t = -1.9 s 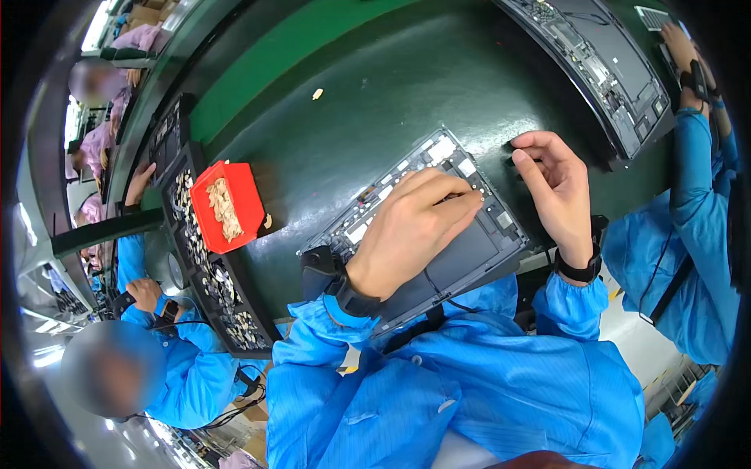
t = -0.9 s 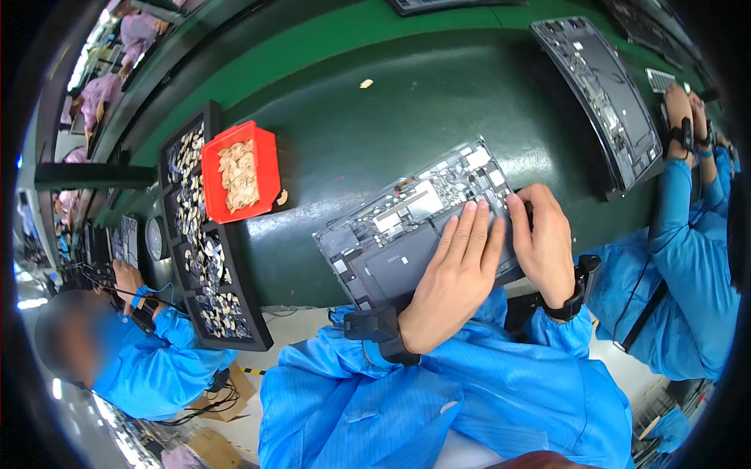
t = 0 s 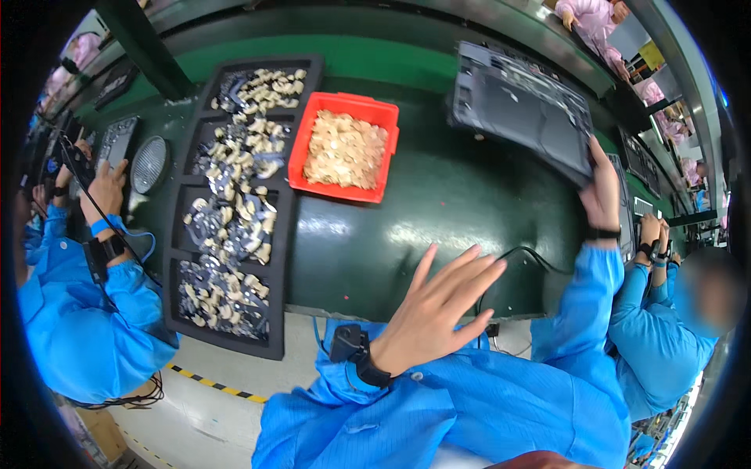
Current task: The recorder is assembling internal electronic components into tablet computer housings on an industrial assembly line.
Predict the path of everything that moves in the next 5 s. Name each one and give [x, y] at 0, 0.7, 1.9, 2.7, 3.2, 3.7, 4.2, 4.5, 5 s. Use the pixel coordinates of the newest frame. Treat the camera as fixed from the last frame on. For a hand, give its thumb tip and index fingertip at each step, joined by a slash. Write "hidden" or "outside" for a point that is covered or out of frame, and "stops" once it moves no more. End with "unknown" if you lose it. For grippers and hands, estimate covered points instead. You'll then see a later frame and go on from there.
open tablet housing: [522, 108] [299, 31] stops
open tablet housing: [537, 94] [524, 84] [489, 228] [500, 228] stops
small black flex cable: hidden hidden hidden [465, 247] [471, 255] [446, 242] [475, 243] stops
left hand: [486, 312]/[499, 265] [453, 310]/[463, 296] [233, 198]/[228, 189] [443, 243]/[450, 225] [461, 255]/[464, 237] [397, 202]/[402, 190] [456, 234]/[455, 212] [463, 249]/[463, 234] [465, 257]/[473, 237]
right hand: [590, 138]/[577, 132] [532, 77]/[563, 95] [562, 235]/[565, 216] [472, 278]/[468, 249] [477, 264]/[468, 245] [473, 255]/[464, 242] [482, 253]/[474, 229] [482, 250]/[472, 237] [479, 261]/[472, 245]

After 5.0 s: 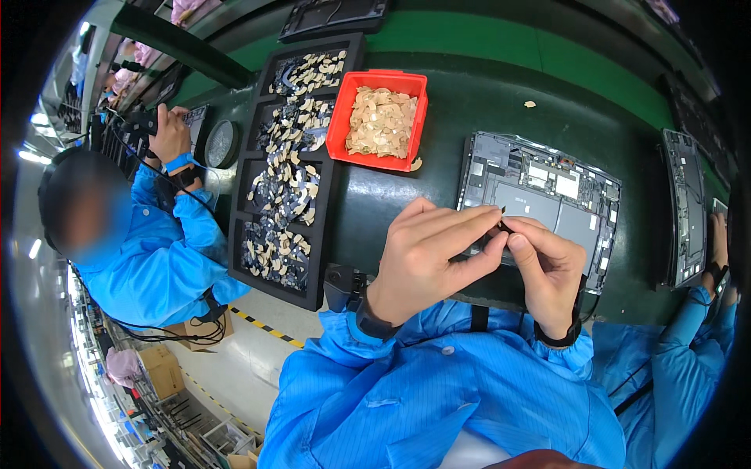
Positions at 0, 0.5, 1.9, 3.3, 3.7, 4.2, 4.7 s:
open tablet housing: [540, 205] [540, 205] [541, 214] [512, 255] [521, 250] [518, 251] [515, 258]
small black flex cable: [502, 223] [482, 232] hidden [566, 246] [569, 252] [571, 254] [567, 249]
left hand: [490, 234]/[496, 212] [464, 230]/[470, 221] [563, 219]/[578, 159] [528, 258]/[548, 198] [527, 270]/[545, 208] [527, 268]/[558, 240] [529, 259]/[555, 239]
right hand: [508, 240]/[502, 222] [487, 247]/[484, 231] [671, 365]/[657, 351] [572, 246]/[569, 245] [573, 253]/[572, 253] [577, 254]/[577, 253] [575, 247]/[573, 247]

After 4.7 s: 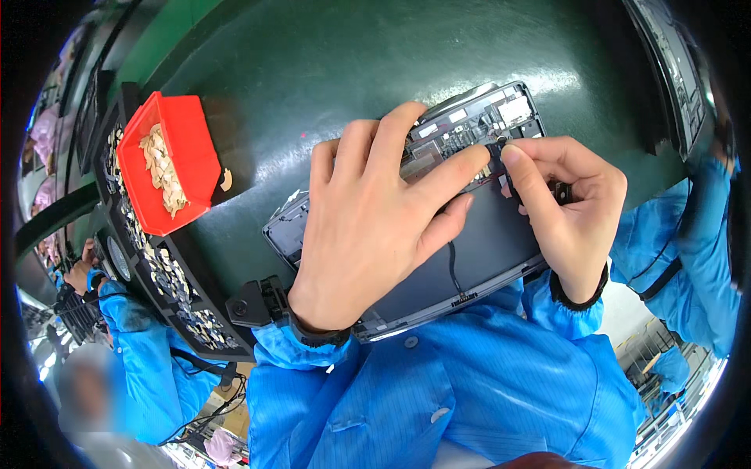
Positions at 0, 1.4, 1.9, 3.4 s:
open tablet housing: [417, 217] [417, 215] [416, 216] [125, 47]
left hand: [445, 201]/[469, 156] [445, 211]/[455, 165] [445, 207]/[460, 163] [513, 193]/[528, 176]
right hand: [509, 155]/[508, 152] [504, 153]/[502, 156] [500, 153]/[497, 159] [578, 130]/[577, 116]

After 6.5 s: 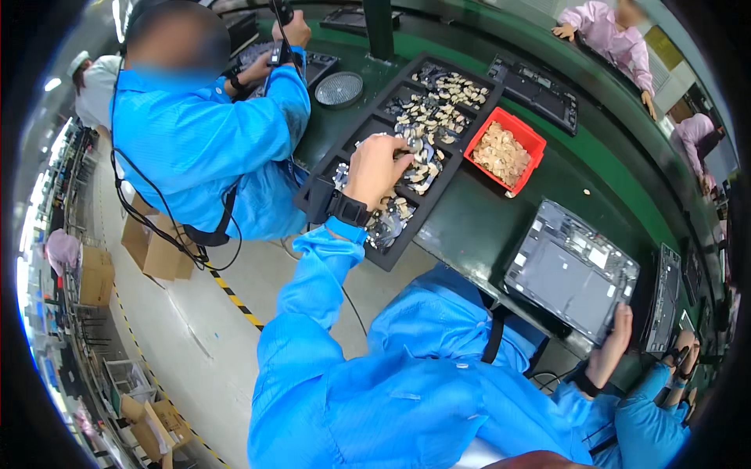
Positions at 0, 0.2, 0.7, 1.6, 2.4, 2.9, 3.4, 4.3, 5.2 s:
small black flex cable: hidden hidden hidden [586, 240] [576, 248] [587, 246] [575, 244] [578, 244] [564, 240]
left hand: [411, 152]/[402, 139] [403, 149]/[398, 144] [558, 263]/[569, 252] [584, 237]/[589, 230] [582, 250]/[582, 242] [582, 249]/[581, 242] [526, 170]/[532, 152] [570, 245]/[584, 234] [555, 209]/[564, 206]
right hand: [628, 307]/[624, 302] [612, 300]/[613, 294] [571, 253]/[563, 236] [586, 246]/[584, 239] [590, 255]/[587, 243] [588, 255]/[587, 241] [584, 247]/[584, 231] [572, 253]/[573, 242] [567, 254]/[566, 239]

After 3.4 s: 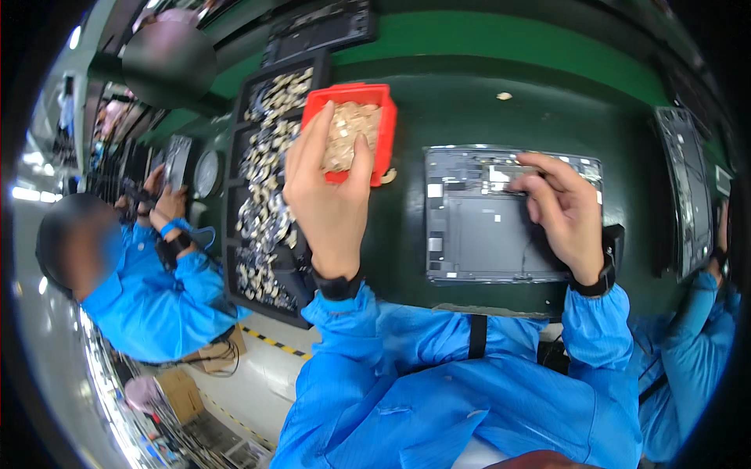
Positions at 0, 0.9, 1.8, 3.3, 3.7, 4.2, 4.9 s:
open tablet housing: [510, 215] [510, 215] [510, 215] [510, 215] [510, 215] [509, 245] [499, 269]
small black flex cable: [514, 184] [512, 189] [490, 191] [499, 171] [526, 195] [607, 296] [562, 236]
left hand: [372, 145]/[361, 121] [499, 197]/[509, 177] [445, 167]/[450, 159] [501, 185]/[496, 175] [524, 213]/[526, 190] [535, 227]/[558, 198] [526, 256]/[547, 232]
right hand: [529, 181]/[520, 157] [512, 202]/[506, 186] [506, 207]/[494, 189] [508, 201]/[504, 164] [533, 197]/[527, 183] [608, 291]/[610, 270] [568, 236]/[571, 231]

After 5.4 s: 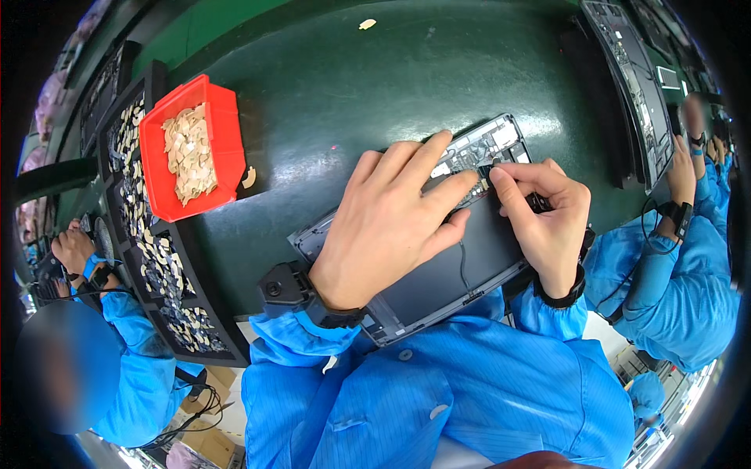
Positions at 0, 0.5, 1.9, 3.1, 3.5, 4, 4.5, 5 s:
open tablet housing: [420, 232] [419, 233] [423, 237] [454, 223] [454, 223] [437, 219] [425, 238] outside
small black flex cable: [487, 177] [489, 179] [499, 186] hidden hidden hidden hidden hidden
left hand: [455, 214]/[468, 178] [455, 214]/[469, 178] [459, 209]/[469, 176] [517, 204]/[524, 190] [517, 202]/[523, 191] [523, 269]/[525, 188] [522, 264]/[552, 209] [426, 285]/[420, 231]
right hand: [498, 180]/[500, 170] [499, 182]/[501, 172] [515, 167]/[513, 159] [549, 151]/[551, 136] [546, 151]/[546, 139] [535, 168]/[533, 158] [566, 177]/[558, 181] outside

